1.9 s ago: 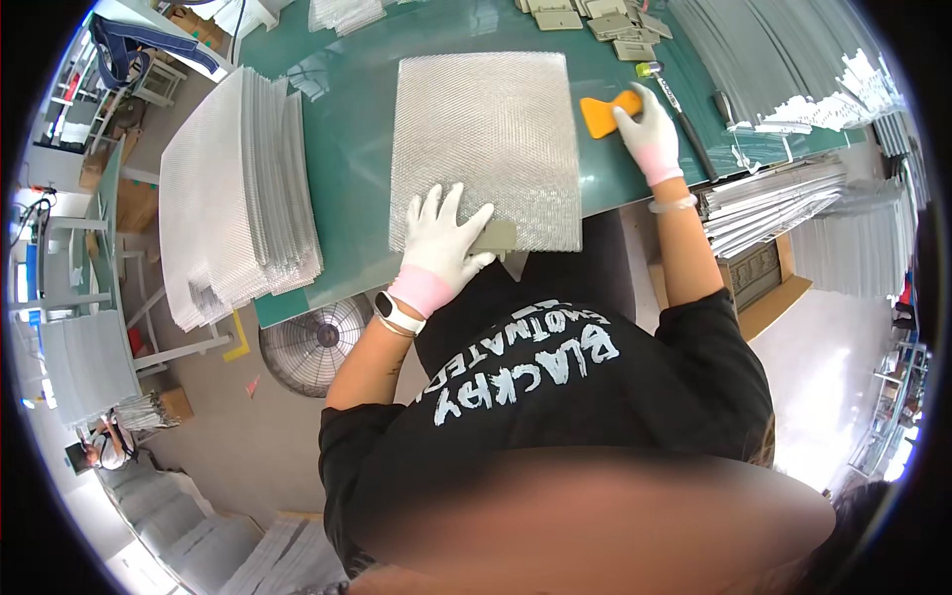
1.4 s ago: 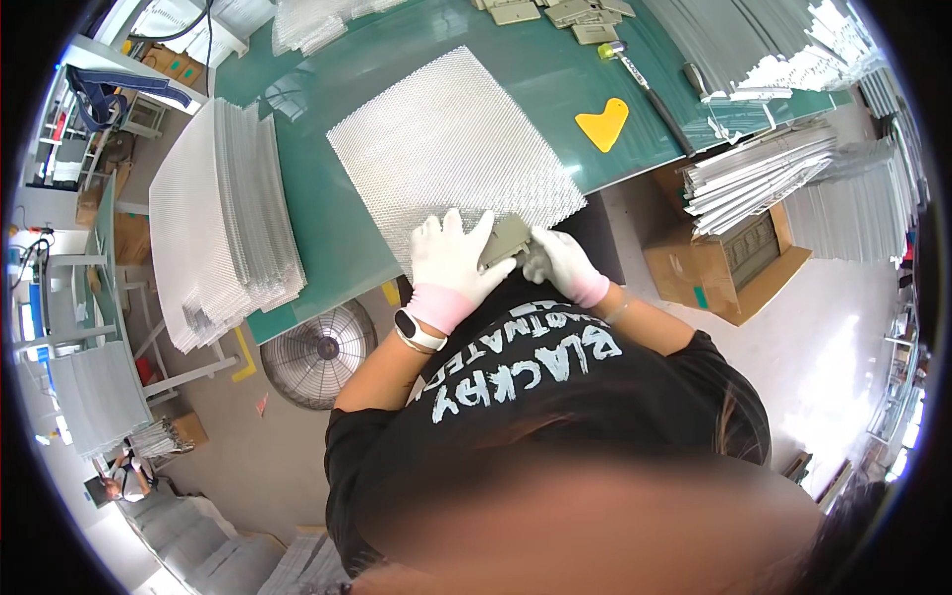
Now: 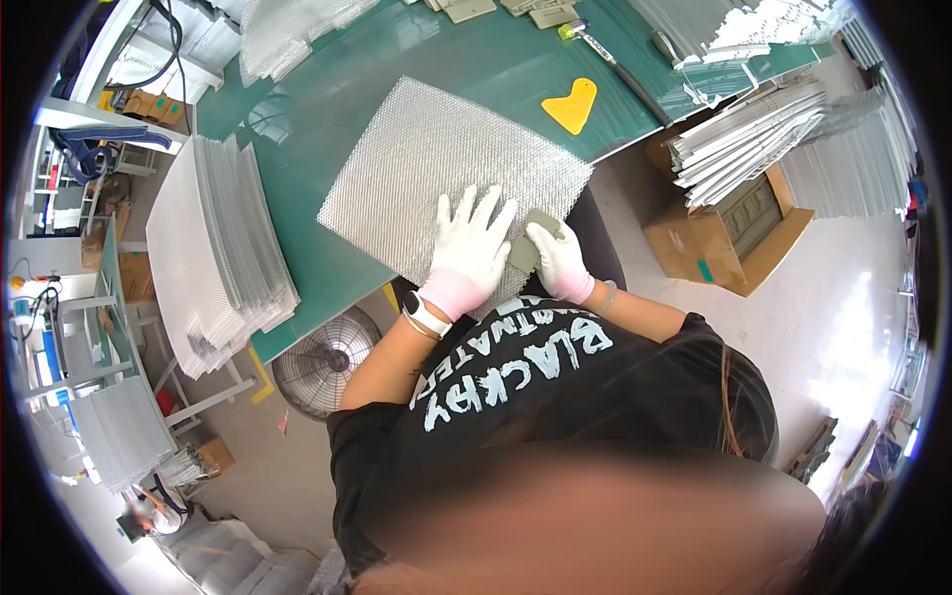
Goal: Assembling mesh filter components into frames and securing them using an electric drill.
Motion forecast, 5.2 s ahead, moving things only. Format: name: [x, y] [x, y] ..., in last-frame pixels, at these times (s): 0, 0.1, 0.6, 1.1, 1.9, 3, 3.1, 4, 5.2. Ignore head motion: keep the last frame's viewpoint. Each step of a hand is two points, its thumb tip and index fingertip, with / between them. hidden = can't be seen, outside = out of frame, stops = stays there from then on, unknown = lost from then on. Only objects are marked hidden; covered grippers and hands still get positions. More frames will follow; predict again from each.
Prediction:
silver mesh filter sheet: [454, 186] [458, 186] [455, 148] [431, 110] [424, 115] [408, 151] [387, 129] [363, 127] [361, 154]
olive-grey latch plate: [533, 241] [532, 247] [492, 218] [467, 171] [455, 175] [410, 239] [398, 214] [386, 190] [409, 216]
aluminium frame strip: hidden hidden hidden [739, 153] [453, 323] [514, 164] [521, 164] [528, 206] [561, 229]
left hand: [506, 245]/[510, 200] [509, 248]/[516, 204] [485, 215]/[488, 174] [476, 203]/[474, 149] [248, 355]/[308, 321] [476, 214]/[496, 192] [499, 196]/[497, 183] [447, 132]/[452, 127] [340, 269]/[307, 230]
right hand: [530, 225]/[524, 221] [535, 222]/[526, 223] [503, 248]/[502, 246] [692, 183]/[687, 177] [708, 179]/[689, 187] [533, 208]/[529, 162] [536, 207]/[532, 163] [534, 219]/[518, 182] [485, 145]/[479, 139]

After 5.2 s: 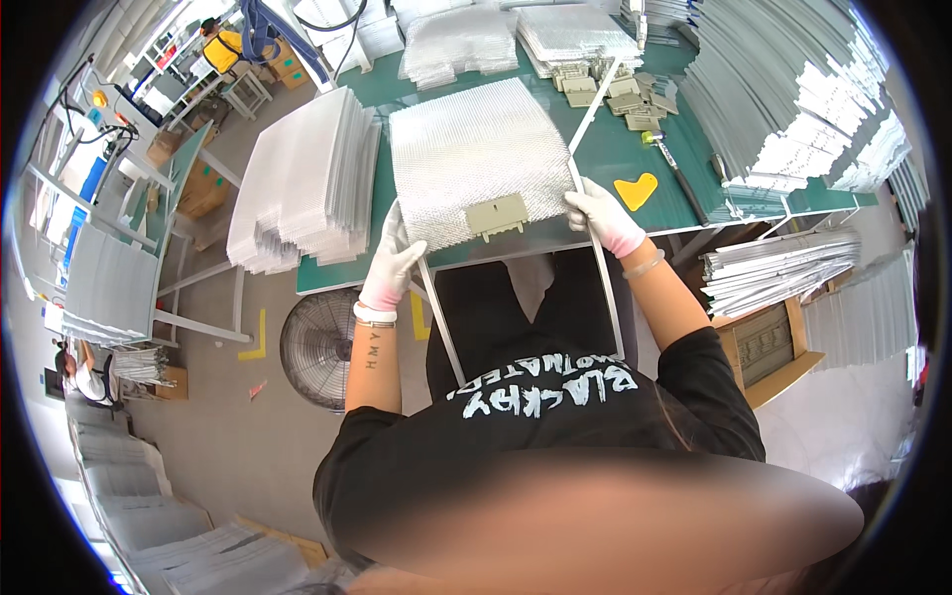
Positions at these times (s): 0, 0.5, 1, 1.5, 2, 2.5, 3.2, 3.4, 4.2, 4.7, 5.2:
silver mesh filter sheet: [479, 158] [498, 126] [473, 33] outside [512, 98] [518, 106] [522, 122] [520, 117] [516, 116] [520, 120] [516, 130]
olive-grey latch plate: [495, 216] [523, 219] [496, 159] [522, 102] [526, 185] [528, 166] [529, 180] [529, 178] [527, 160] [526, 176] [525, 187]
aluminium frame strip: [602, 275] [624, 289] [535, 289] [538, 207] [528, 213] [530, 187] [530, 198] [528, 195] [529, 179] [526, 199] [527, 207]
left hand: [421, 234]/[406, 198] [430, 242]/[390, 196] [357, 176]/[360, 150] [425, 105]/[405, 79] [456, 185]/[446, 159] [415, 138]/[403, 116] [426, 139]/[421, 115] [405, 106]/[400, 87] [373, 94]/[372, 77] [438, 151]/[413, 127] [432, 159]/[412, 141]
right hand: [566, 194]/[562, 189] [611, 202]/[599, 186] [610, 139]/[604, 102] [612, 84]/[632, 103] [600, 166]/[598, 145] [620, 98]/[615, 79] [621, 115]/[618, 95] [622, 114]/[617, 94] [624, 117]/[622, 97] [569, 192]/[617, 156] [569, 200]/[611, 172]

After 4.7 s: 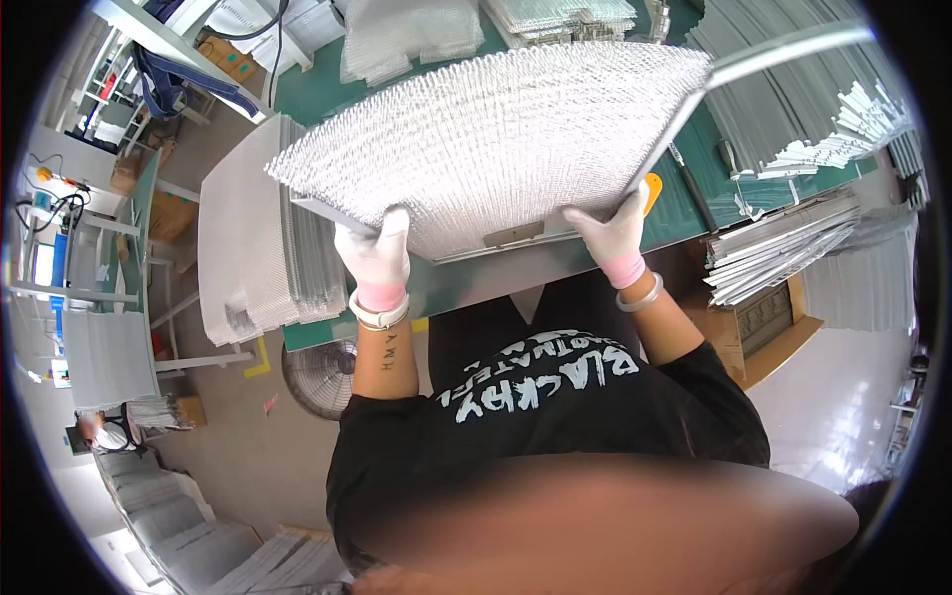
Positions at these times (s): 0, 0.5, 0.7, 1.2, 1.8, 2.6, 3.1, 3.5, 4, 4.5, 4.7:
silver mesh filter sheet: [498, 152] [494, 161] [497, 162] [494, 166] [496, 162] [509, 155] [521, 158] [522, 175] [560, 268] [571, 340] [571, 338]
olive-grey latch plate: [513, 235] [513, 240] [516, 238] [515, 242] [518, 243] [538, 235] [541, 240] [539, 243] [536, 247] stops
aluminium frame strip: [515, 245] [516, 249] [518, 249] [517, 252] [521, 252] [541, 244] [543, 248] [541, 251] [767, 214] [533, 240] [529, 240]
left hand: [402, 210]/[365, 184] [396, 217]/[368, 195] [395, 220]/[375, 194] [390, 217]/[373, 193] [392, 218]/[371, 191] [411, 220]/[391, 192] [412, 215]/[401, 184] [371, 185]/[347, 166] [449, 326]/[464, 297] [466, 296]/[480, 269] [442, 285]/[454, 270]
right hand: [562, 212]/[617, 166] [561, 218]/[609, 180] [566, 217]/[614, 180] [632, 191]/[611, 154] [641, 140]/[638, 119] [663, 82]/[656, 60] [660, 99]/[653, 77] [683, 99]/[661, 96] [735, 222]/[721, 205] [737, 387]/[728, 339] [742, 385]/[729, 337]

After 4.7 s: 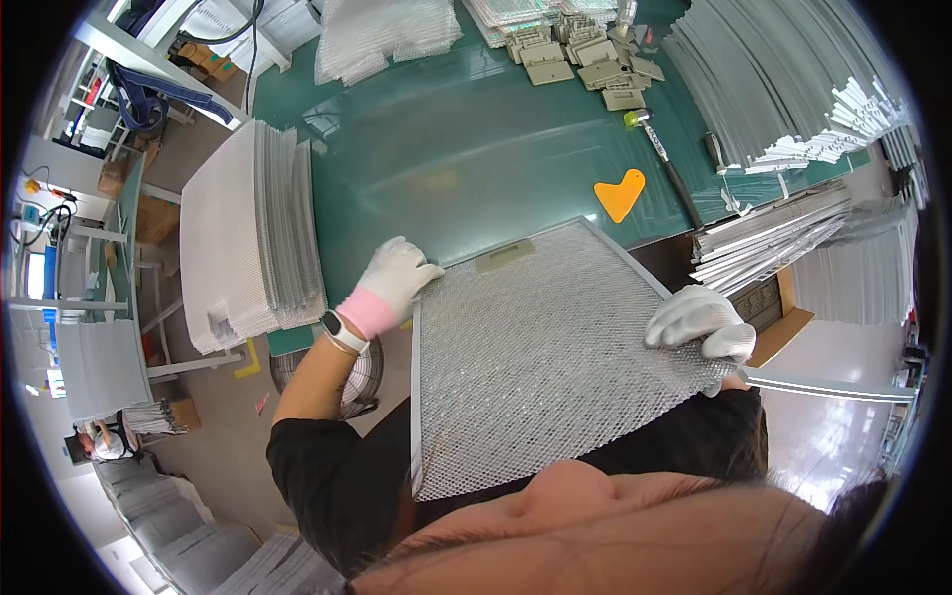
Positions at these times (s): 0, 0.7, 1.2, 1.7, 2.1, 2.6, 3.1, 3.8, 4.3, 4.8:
silver mesh filter sheet: [547, 345] [529, 331] [476, 196] [527, 307] [541, 326] [556, 331] [524, 254] [470, 163] [499, 286] [526, 322]
olive-grey latch plate: [504, 256] [499, 256] [482, 237] [492, 234] [498, 238] hidden hidden [485, 229] [486, 242] [489, 241]
aluminium frame strip: [504, 245] [530, 238] [485, 243] [492, 226] [497, 228] [557, 213] [747, 195] [488, 236] [734, 188] [488, 233]
left hand: [420, 288]/[432, 273] [505, 239]/[522, 249] [314, 228]/[305, 217] [450, 301]/[469, 262] [425, 284]/[446, 257] [531, 257]/[547, 221] [346, 374]/[382, 310] [310, 174]/[298, 150] [435, 295]/[457, 259] [409, 282]/[424, 265]
right hand: [722, 399]/[709, 350] [715, 343]/[704, 314] [633, 128]/[625, 109] [681, 279]/[680, 239] [681, 339]/[689, 315] [701, 325]/[697, 308] [674, 183]/[667, 180] [600, 90]/[626, 120] [654, 213]/[640, 207] [690, 307]/[668, 289]

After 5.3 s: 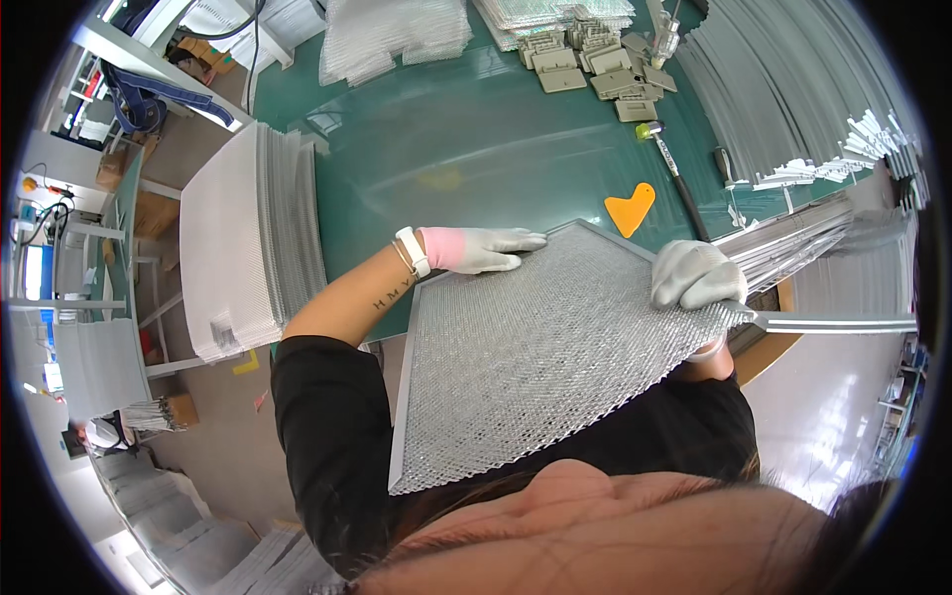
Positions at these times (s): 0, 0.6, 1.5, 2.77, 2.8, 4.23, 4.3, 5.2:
silver mesh filter sheet: [538, 342] [483, 197] [553, 355] [523, 329] [514, 313] [456, 245] [452, 249] [431, 225]
olive-grey latch plate: [502, 254] [500, 254] [501, 259] [487, 266] [488, 260] [480, 291] [478, 295] [452, 293]
aluminium frame strip: [553, 229] [504, 260] [500, 251] [486, 259] [488, 254] [416, 177] [413, 193] [361, 142]
left hand: [519, 264]/[539, 242] [305, 232]/[291, 206] [461, 378]/[498, 290] [403, 390]/[416, 363] [402, 411]/[414, 378] [345, 237]/[332, 210] [345, 241]/[332, 217] [304, 188]/[260, 174]
right hand: [697, 327]/[681, 308] [629, 127]/[620, 105] [708, 334]/[690, 324] [687, 275]/[672, 257] [680, 249]/[667, 235] [557, 169]/[514, 163] [530, 180]/[517, 168] [499, 146]/[380, 135]

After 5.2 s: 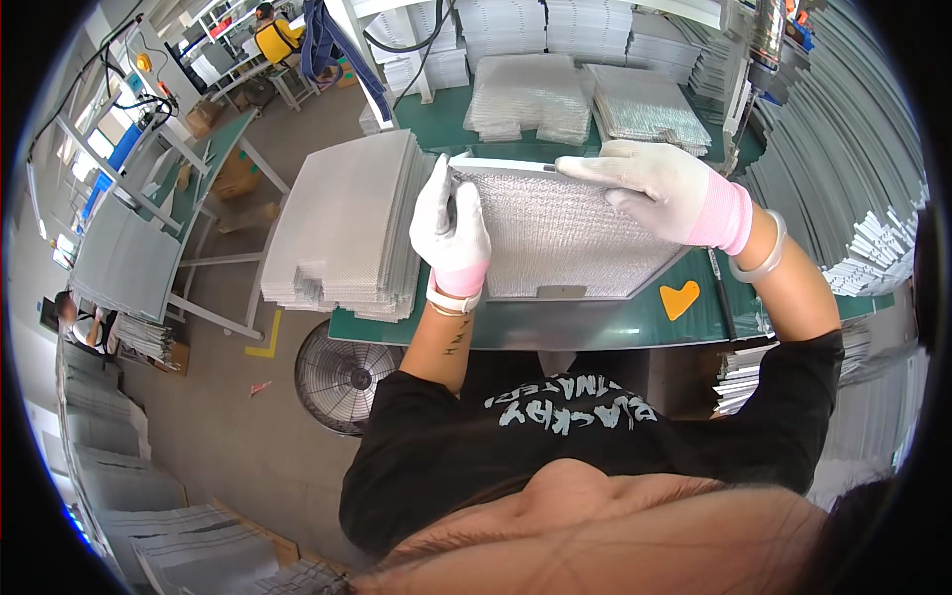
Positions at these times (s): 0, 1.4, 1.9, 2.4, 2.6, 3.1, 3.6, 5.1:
silver mesh filter sheet: [562, 238] [562, 255] [560, 253] [561, 249] [557, 246] [567, 230] [657, 232] [571, 193]
olive-grey latch plate: [561, 292] [570, 292] [570, 292] [574, 284] [572, 280] [574, 277] hidden [512, 172]
aluminium frame strip: [535, 167] [494, 187] [511, 191] [508, 183] [501, 184] [552, 171] [488, 167] [580, 157]
left hand: [466, 187]/[439, 160] [490, 201]/[466, 173] [488, 204]/[465, 173] [491, 197]/[474, 170] [480, 200]/[469, 176] [485, 199]/[470, 170] [668, 208]/[697, 200] [691, 219]/[675, 210]
right hand: [622, 196]/[565, 162] [524, 206]/[533, 180] [568, 208]/[567, 186] [556, 187]/[572, 184] [537, 196]/[557, 178] [605, 184]/[601, 149] [719, 310]/[726, 293] [728, 325]/[726, 291]

